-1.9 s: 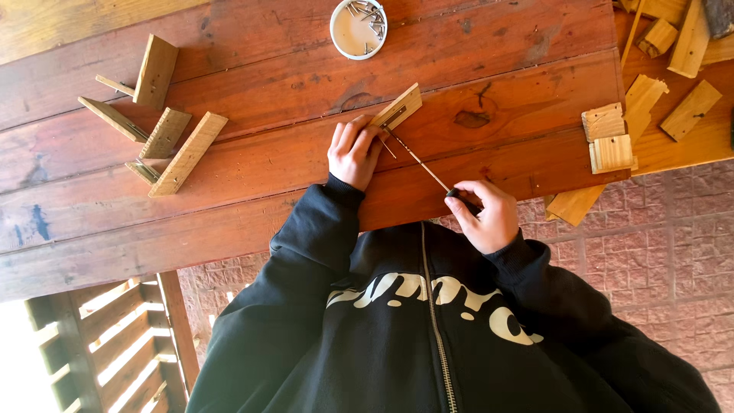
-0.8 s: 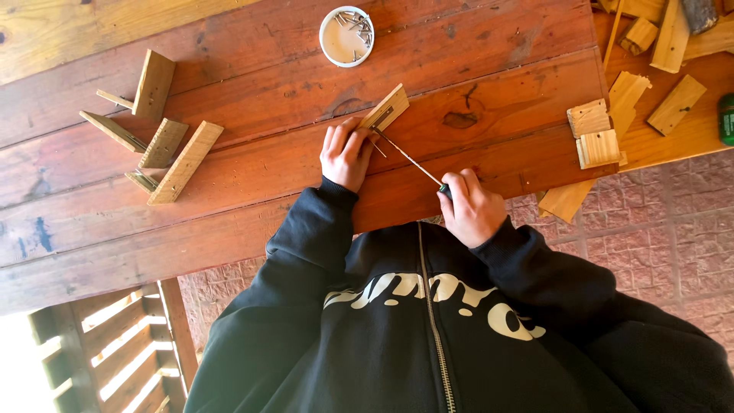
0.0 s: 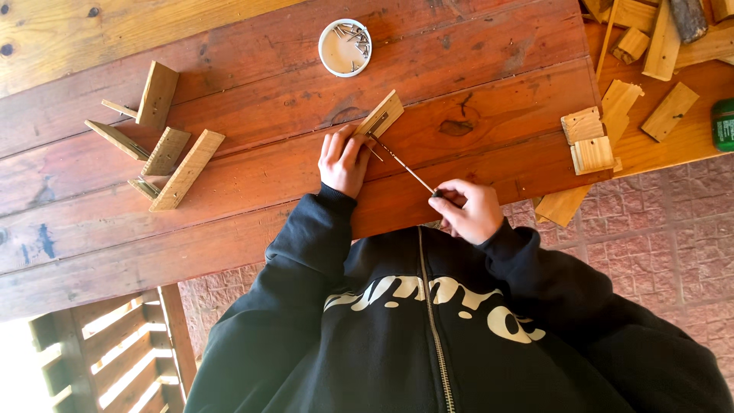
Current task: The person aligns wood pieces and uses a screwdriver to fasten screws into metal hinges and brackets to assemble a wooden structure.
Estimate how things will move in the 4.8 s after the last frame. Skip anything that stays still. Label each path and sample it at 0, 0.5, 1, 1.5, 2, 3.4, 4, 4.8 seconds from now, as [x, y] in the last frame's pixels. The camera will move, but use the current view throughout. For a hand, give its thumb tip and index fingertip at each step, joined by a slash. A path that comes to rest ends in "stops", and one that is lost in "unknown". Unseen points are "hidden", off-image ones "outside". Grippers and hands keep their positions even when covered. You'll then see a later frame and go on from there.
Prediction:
screwdriver with black and green handle: [422, 181] [422, 183] [421, 183] [478, 139] [517, 124] [519, 133] stops
long wooden plank with metal bracket: [376, 120] [377, 122] [377, 121] [369, 123] [372, 129] [402, 176] [409, 176] [402, 179]
left hand: [371, 137]/[364, 140] [372, 137]/[365, 140] [372, 137]/[364, 140] [374, 140]/[359, 136] [374, 144]/[360, 141] [401, 196]/[390, 157] [410, 199]/[395, 168] [571, 207]/[577, 191]
right hand: [433, 202]/[440, 190] [429, 206]/[445, 189] [436, 178]/[434, 211] [482, 167]/[492, 161] [512, 149]/[534, 137] [415, 191]/[412, 170] [440, 191]/[448, 166] [612, 183]/[641, 175]

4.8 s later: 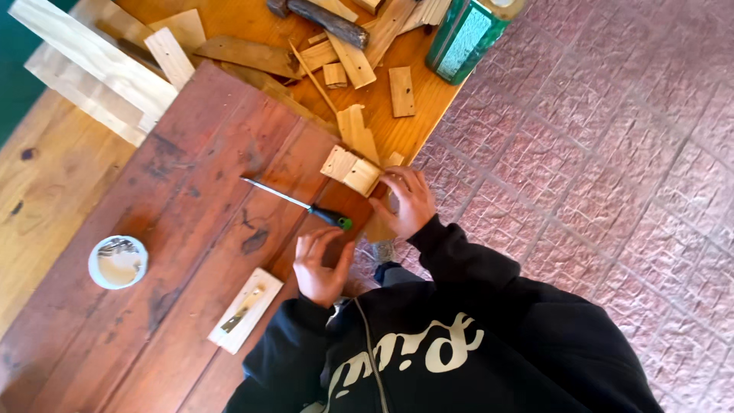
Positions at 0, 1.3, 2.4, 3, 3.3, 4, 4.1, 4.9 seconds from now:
long wooden plank with metal bracket: [245, 310] [245, 310] [245, 310] [245, 310] [245, 310] [247, 306] [248, 302] [257, 298]
small square wooden block: [364, 177] [274, 283] [193, 325] [203, 336] [219, 349] [218, 336] [214, 329] [209, 329]
left hand: [353, 245]/[343, 233] [272, 318]/[265, 309] [162, 360]/[167, 354] [160, 370]/[162, 360] [166, 386]/[170, 372] [205, 360]/[180, 351] [201, 355]/[178, 352] [201, 345]/[180, 350]
right hand: [371, 198]/[381, 179] [261, 326]/[256, 291] [179, 327]/[173, 323] [172, 350]/[166, 343] [193, 395]/[153, 380] [205, 371]/[178, 345] [220, 353]/[186, 330] [245, 331]/[225, 321]

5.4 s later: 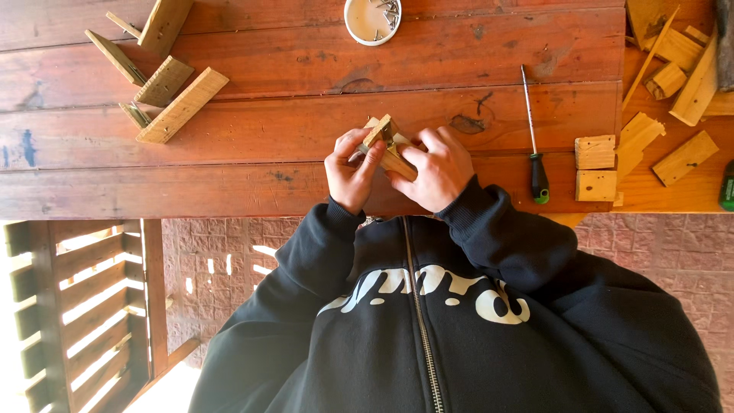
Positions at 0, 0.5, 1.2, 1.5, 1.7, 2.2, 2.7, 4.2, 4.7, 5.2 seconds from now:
long wooden plank with metal bracket: [396, 153] [391, 157] [386, 156] [386, 155] [385, 152] [392, 153] [399, 159] [393, 168] stops
small square wooden block: [377, 132] [374, 129] [372, 125] [375, 125] [373, 123] [380, 118] [383, 112] [388, 123] stops
left hand: [381, 143]/[371, 129] [379, 147]/[369, 125] [371, 149]/[361, 124] [366, 146]/[360, 122] [368, 144]/[363, 124] [381, 136]/[372, 120] [382, 128]/[375, 113] [387, 141]/[384, 129] [389, 144]/[381, 123] [385, 141]/[379, 122]
right hand: [387, 177]/[398, 154] [379, 175]/[394, 155] [371, 172]/[388, 151] [374, 170]/[390, 151] [375, 171]/[390, 151] [375, 165]/[394, 151] [386, 159]/[401, 138] [388, 129]/[396, 114] [385, 131]/[395, 116] [382, 130]/[392, 115]

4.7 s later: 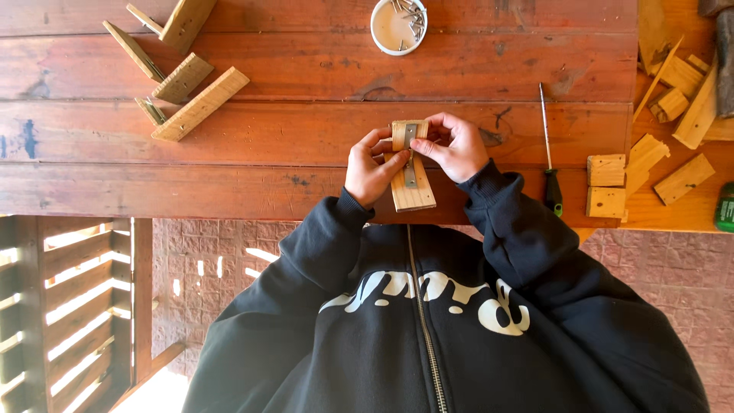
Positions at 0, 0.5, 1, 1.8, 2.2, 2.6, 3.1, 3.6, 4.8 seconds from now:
long wooden plank with metal bracket: [411, 179] [406, 176] [386, 168] [375, 114] [372, 105] [374, 106] [373, 107] [370, 109] [388, 159]
small square wooden block: [409, 135] [406, 132] [387, 121] [365, 67] [358, 58] [359, 60] [357, 60] [354, 61] [389, 110]
small metal screw: [401, 45] [401, 45] [401, 45] hidden hidden hidden [393, 49] [391, 43] [384, 134]
left hand: [409, 153]/[402, 132] [404, 151]/[399, 131] [385, 140]/[382, 122] [366, 83]/[358, 70] [359, 75]/[351, 59] [362, 80]/[352, 62] [361, 83]/[351, 62] [359, 85]/[349, 63] [383, 129]/[382, 108]
right hand: [407, 141]/[417, 127] [404, 139]/[414, 125] [389, 132]/[400, 116] [403, 47]/[404, 36] [400, 50]/[394, 51] [399, 56]/[399, 57] [396, 54]/[395, 49] [394, 58]/[393, 46] [402, 143]/[389, 150]

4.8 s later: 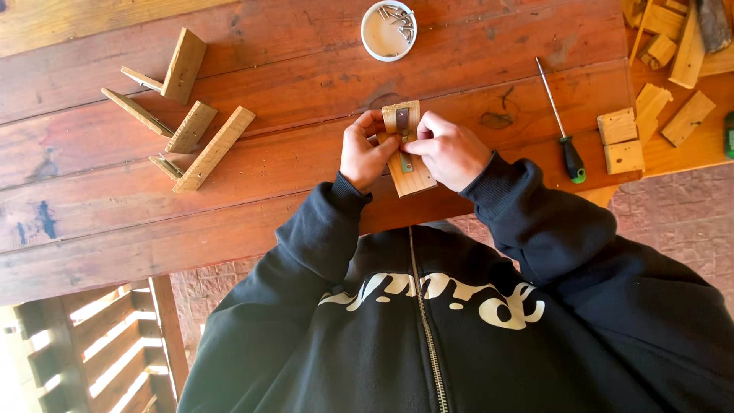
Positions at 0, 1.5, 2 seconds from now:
long wooden plank with metal bracket: [409, 164] [459, 156] [463, 158]
small square wooden block: [401, 117] [446, 116] [452, 117]
small metal screw: [404, 141] [461, 135] [467, 136]
left hand: [400, 136]/[395, 117] [447, 140]/[442, 121] [454, 141]/[452, 126]
right hand: [423, 146]/[411, 155] [457, 134]/[461, 131] [460, 134]/[468, 130]

